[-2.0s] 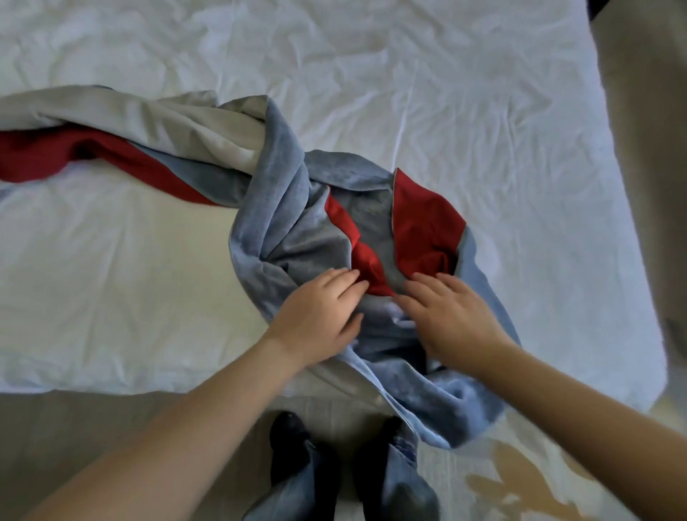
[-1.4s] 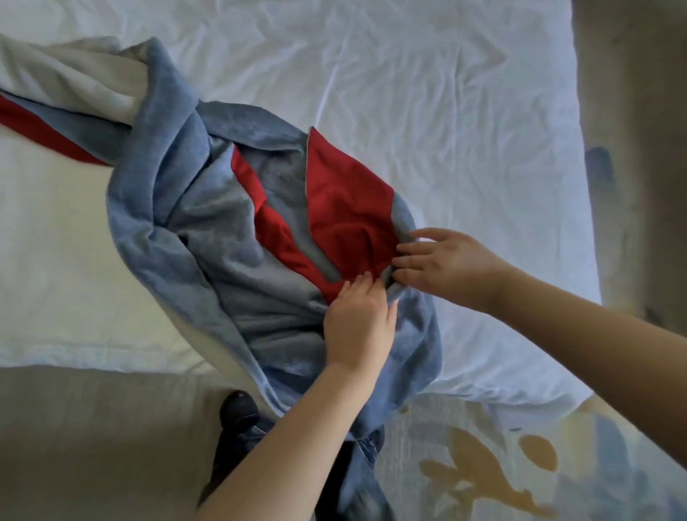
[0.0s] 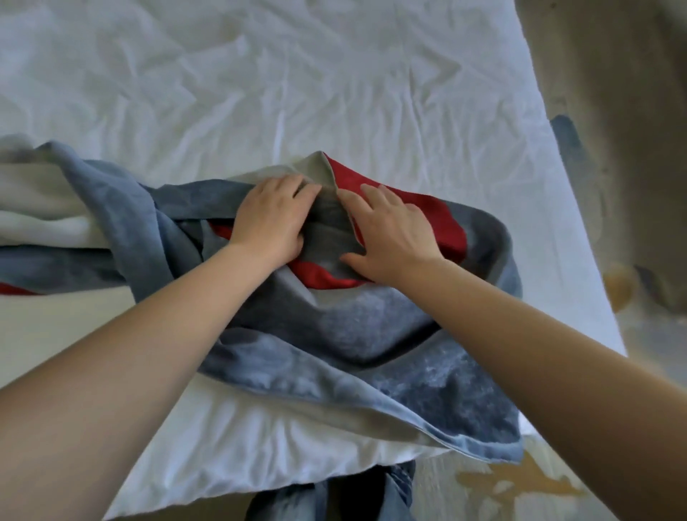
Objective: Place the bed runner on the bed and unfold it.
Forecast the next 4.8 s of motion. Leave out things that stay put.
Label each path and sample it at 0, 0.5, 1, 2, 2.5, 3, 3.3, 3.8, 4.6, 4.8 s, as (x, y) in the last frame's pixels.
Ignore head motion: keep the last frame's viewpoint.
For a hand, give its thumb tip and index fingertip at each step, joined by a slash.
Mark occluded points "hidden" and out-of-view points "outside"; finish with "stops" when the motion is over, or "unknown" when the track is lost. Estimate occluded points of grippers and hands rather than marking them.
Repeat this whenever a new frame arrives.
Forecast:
blue-gray bed runner with red stripe: (306, 290) (244, 264) (191, 213) (121, 190) (109, 263) (129, 316) (90, 326) (76, 275) (2, 325) outside
left hand: (295, 229)/(313, 185) (244, 186)/(249, 192) (141, 112)/(155, 116) (63, 213)/(78, 202) (74, 355)/(87, 361) (144, 439)/(162, 439) (56, 414)/(82, 376) outside outside outside
right hand: (343, 255)/(343, 185) (337, 211)/(331, 204) (266, 101)/(256, 102) (141, 245)/(132, 233) (203, 331)/(176, 323) (262, 418)/(232, 413) (141, 431)/(135, 384) outside outside outside

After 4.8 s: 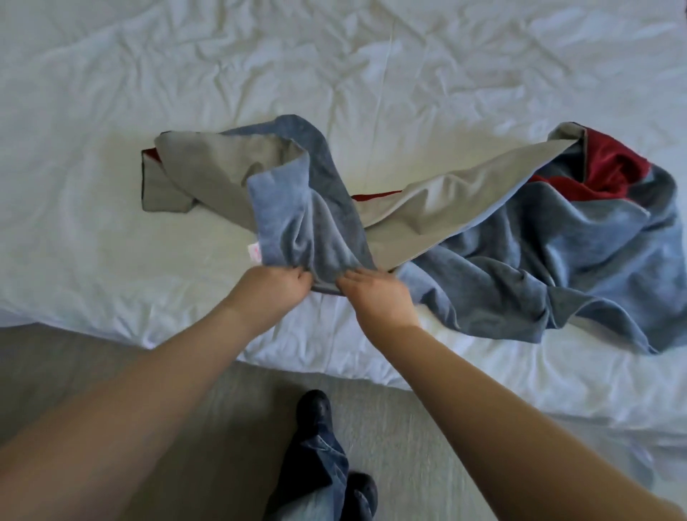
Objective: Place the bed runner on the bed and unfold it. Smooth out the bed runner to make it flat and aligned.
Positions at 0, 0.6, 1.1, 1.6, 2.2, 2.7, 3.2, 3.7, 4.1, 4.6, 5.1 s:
blue-gray bed runner with red stripe: (419, 236) (399, 263) (395, 202) (405, 212) (351, 184) (336, 172) (301, 168) (232, 115) (219, 132) (235, 105) (232, 99)
left hand: (267, 298)/(281, 298) (288, 358)/(269, 356) (239, 165)/(236, 146) (297, 215)/(306, 181) (300, 122)/(306, 128) (258, 88)/(262, 84) (242, 116)/(245, 116) (151, 49)/(149, 41) (129, 76)/(127, 89) (153, 106)/(132, 98) (95, 22)/(105, 15)
right hand: (361, 291)/(344, 286) (318, 373)/(324, 363) (302, 203)/(309, 162) (312, 230)/(323, 189) (319, 125)/(317, 130) (300, 81)/(308, 94) (271, 110)/(269, 117) (160, 11)/(163, 11) (148, 38)/(135, 30) (146, 149)/(158, 126) (113, 108)/(115, 108)

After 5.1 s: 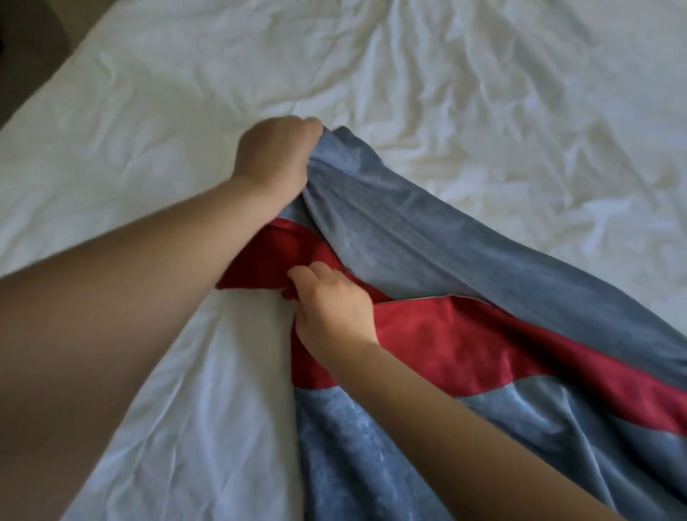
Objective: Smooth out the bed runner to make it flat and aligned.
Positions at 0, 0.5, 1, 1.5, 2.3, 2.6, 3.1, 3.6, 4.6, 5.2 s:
blue-gray bed runner with red stripe: (494, 349) (526, 366) (552, 408) (607, 409) (576, 382) (559, 349) (551, 324) (557, 299) (364, 237) (390, 245)
left hand: (292, 148)/(304, 136) (405, 274)/(402, 257) (394, 407)/(417, 407) (492, 426)/(449, 399) (486, 232)/(489, 237) (444, 194)/(450, 194) (422, 182)/(427, 169) (319, 215)/(325, 188) (129, 191)/(142, 185) (251, 303)/(271, 262)
right hand: (301, 294)/(295, 280) (394, 368)/(382, 323) (575, 395)/(569, 381) (584, 476)/(573, 459) (645, 298)/(636, 304) (610, 230)/(598, 235) (579, 229)/(567, 209) (437, 253)/(428, 226) (145, 226)/(145, 222) (351, 313)/(345, 282)

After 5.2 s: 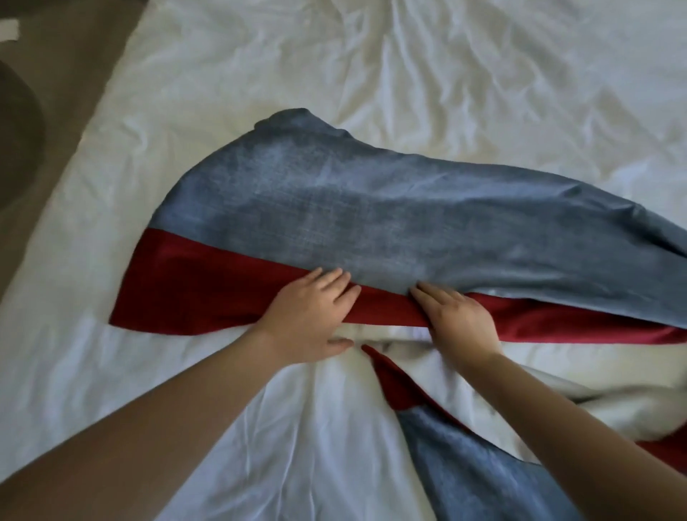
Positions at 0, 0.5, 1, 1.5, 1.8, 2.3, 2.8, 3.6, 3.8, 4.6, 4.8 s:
blue-gray bed runner with red stripe: (462, 252) (468, 254) (460, 271) (527, 288) (606, 322) outside outside outside outside outside outside
left hand: (341, 336)/(348, 292) (226, 279)/(258, 263) (249, 328)/(253, 286) (428, 383)/(437, 376) (463, 415)/(455, 413) (630, 442)/(635, 427) outside outside outside outside outside
right hand: (432, 323)/(417, 295) (364, 291)/(351, 270) (320, 341)/(312, 299) (467, 465)/(480, 390) (514, 429)/(497, 411) outside outside outside outside outside outside

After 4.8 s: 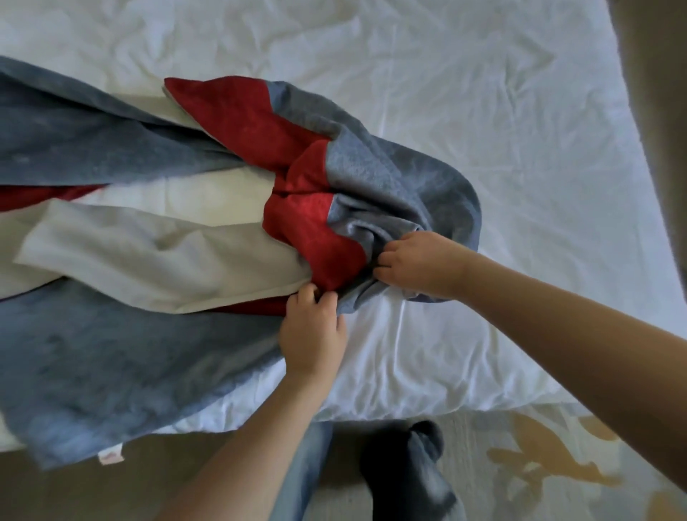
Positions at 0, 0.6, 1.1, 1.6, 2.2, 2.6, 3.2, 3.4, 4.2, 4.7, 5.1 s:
blue-gray bed runner with red stripe: (295, 199) (383, 221) (447, 219) (452, 225) (506, 194) (460, 170) (335, 158) (326, 153) (268, 195) (238, 196) (264, 126)
left hand: (332, 321)/(329, 316) (529, 284)/(536, 301) (578, 331)/(547, 301) (515, 350)/(523, 351) outside (439, 232)/(444, 207) (250, 182)/(267, 170) (247, 174)/(258, 171) (194, 201)/(228, 187) (139, 189)/(155, 155) (176, 100)/(176, 96)
right hand: (393, 274)/(383, 275) (606, 220)/(572, 227) (647, 267)/(598, 264) (613, 294)/(614, 306) outside/(683, 207) (521, 207)/(489, 195) (369, 229)/(361, 207) (382, 217)/(376, 213) (285, 244)/(298, 233) (291, 273)/(287, 265) (353, 70)/(356, 72)

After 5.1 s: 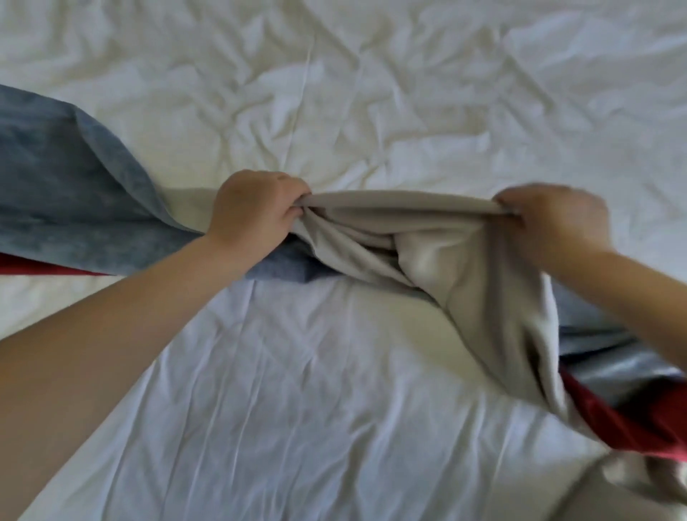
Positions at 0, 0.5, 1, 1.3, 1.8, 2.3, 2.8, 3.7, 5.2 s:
blue-gray bed runner with red stripe: (386, 247) (385, 197) (385, 197) (377, 218) (317, 272) (388, 203) (390, 179) (343, 204) (595, 309)
left hand: (302, 203)/(300, 196) (305, 148)/(307, 140) (294, 196)/(294, 200) (289, 254)/(295, 256) (260, 228)/(271, 230) (323, 114)/(332, 123) (340, 120)/(343, 116) (295, 287)/(302, 286) (554, 304)/(543, 301)
right hand: (502, 216)/(501, 215) (474, 131)/(464, 137) (437, 238)/(443, 228) (442, 264)/(437, 265) (404, 386)/(419, 373) (472, 160)/(477, 170) (480, 114)/(473, 96) (381, 289)/(374, 277) outside

